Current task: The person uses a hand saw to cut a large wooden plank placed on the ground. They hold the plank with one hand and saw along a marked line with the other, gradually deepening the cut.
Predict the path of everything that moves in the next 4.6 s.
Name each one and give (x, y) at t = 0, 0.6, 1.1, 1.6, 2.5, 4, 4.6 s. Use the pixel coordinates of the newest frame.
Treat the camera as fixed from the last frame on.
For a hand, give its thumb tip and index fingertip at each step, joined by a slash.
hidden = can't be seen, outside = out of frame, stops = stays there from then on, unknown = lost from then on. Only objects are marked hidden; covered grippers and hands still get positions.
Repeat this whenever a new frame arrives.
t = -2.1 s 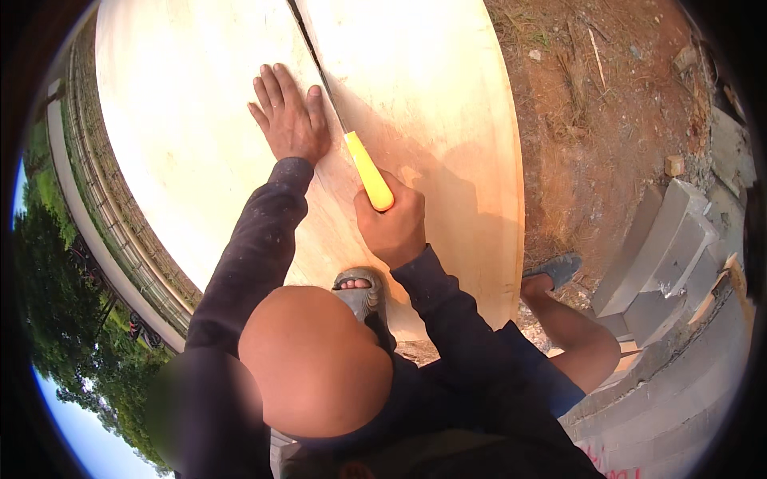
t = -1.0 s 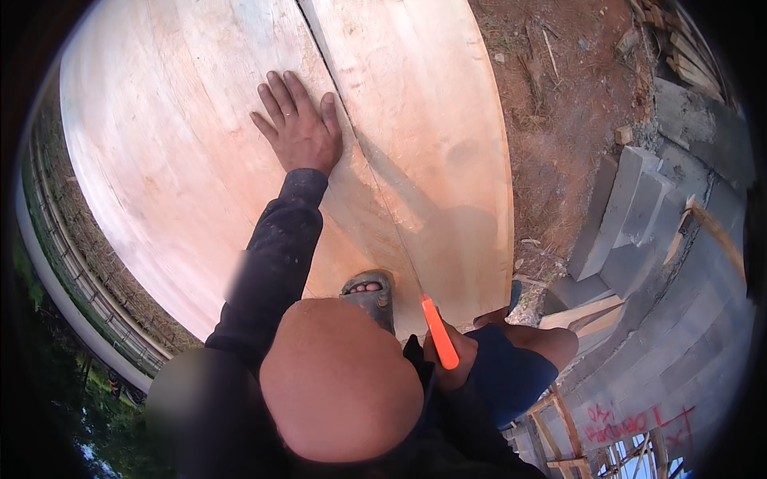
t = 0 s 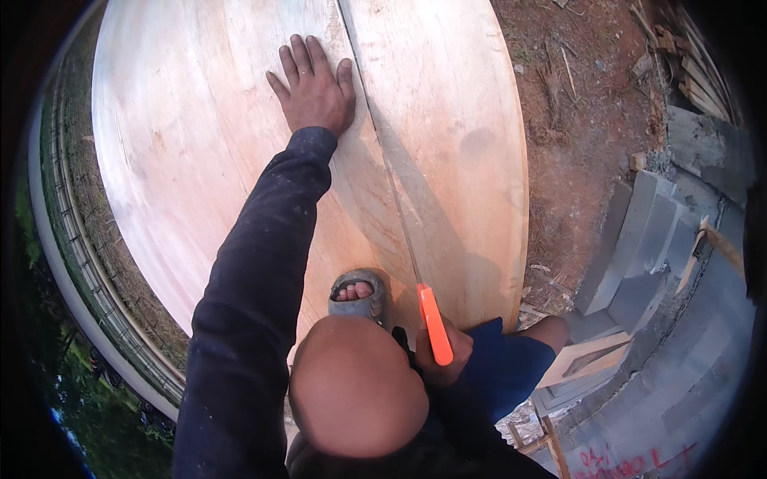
hand saw with orange handle: (425, 295) (423, 311) (413, 234) (402, 181) (398, 194) (433, 341) (435, 337)
right hand: (428, 321)/(428, 304) (422, 334)/(425, 317) (413, 273)/(413, 266) (404, 238)/(403, 226) (403, 248)/(413, 231) (429, 361)/(434, 347) (433, 354)/(436, 341)

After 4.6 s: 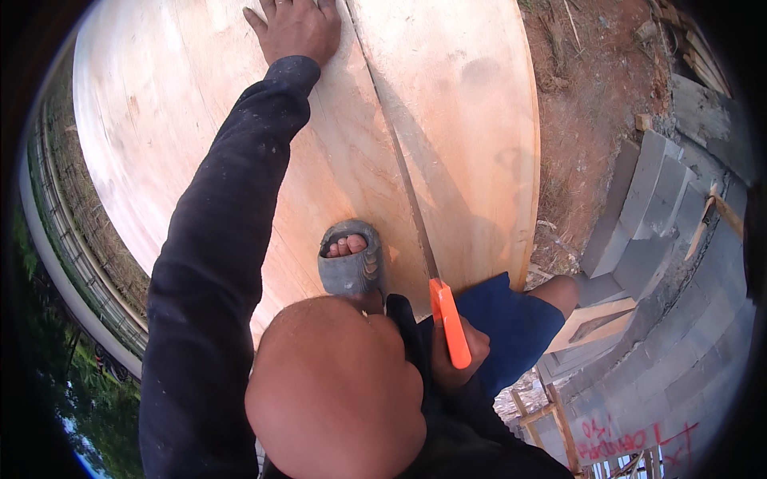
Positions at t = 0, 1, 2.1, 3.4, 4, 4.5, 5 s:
hand saw with orange handle: (441, 293) (437, 302) (434, 292) (443, 276) (420, 187) (445, 271) (444, 310)
right hand: (439, 313)/(442, 297) (435, 330)/(441, 315) (436, 321)/(437, 307) (442, 305)/(444, 291) (423, 232)/(422, 230) (444, 298)/(444, 288) (446, 336)/(448, 322)

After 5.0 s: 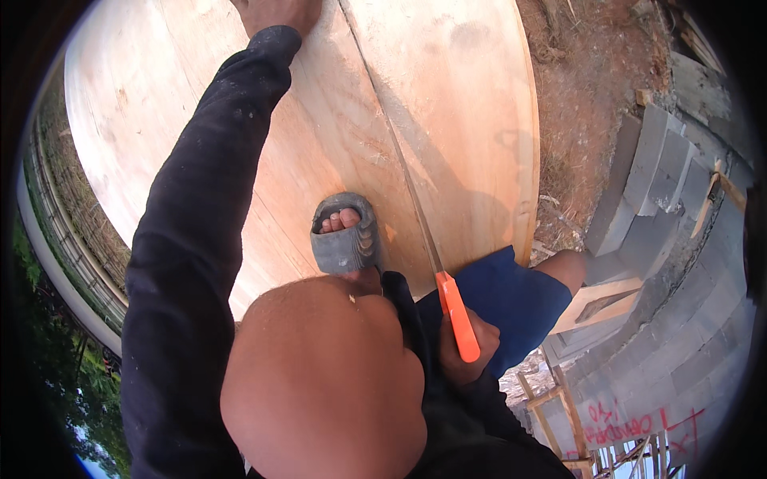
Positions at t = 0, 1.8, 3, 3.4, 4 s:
hand saw with orange handle: (445, 284) (398, 112) (393, 110) (444, 244) (415, 176)
right hand: (448, 312)/(450, 297) (410, 176)/(410, 181) (406, 176)/(408, 177) (439, 271)/(439, 263) (421, 224)/(421, 221)

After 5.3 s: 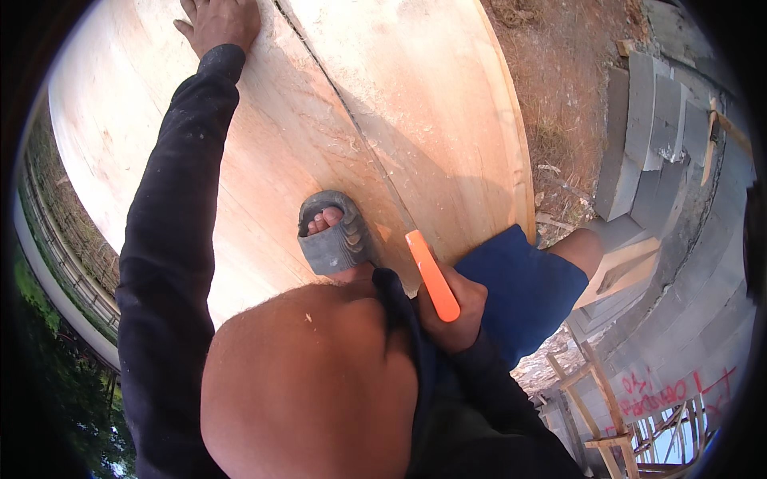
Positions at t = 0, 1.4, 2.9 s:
hand saw with orange handle: (417, 243) (383, 196) (438, 307)
right hand: (424, 281)/(423, 258) (394, 247)/(397, 221) (437, 325)/(441, 303)

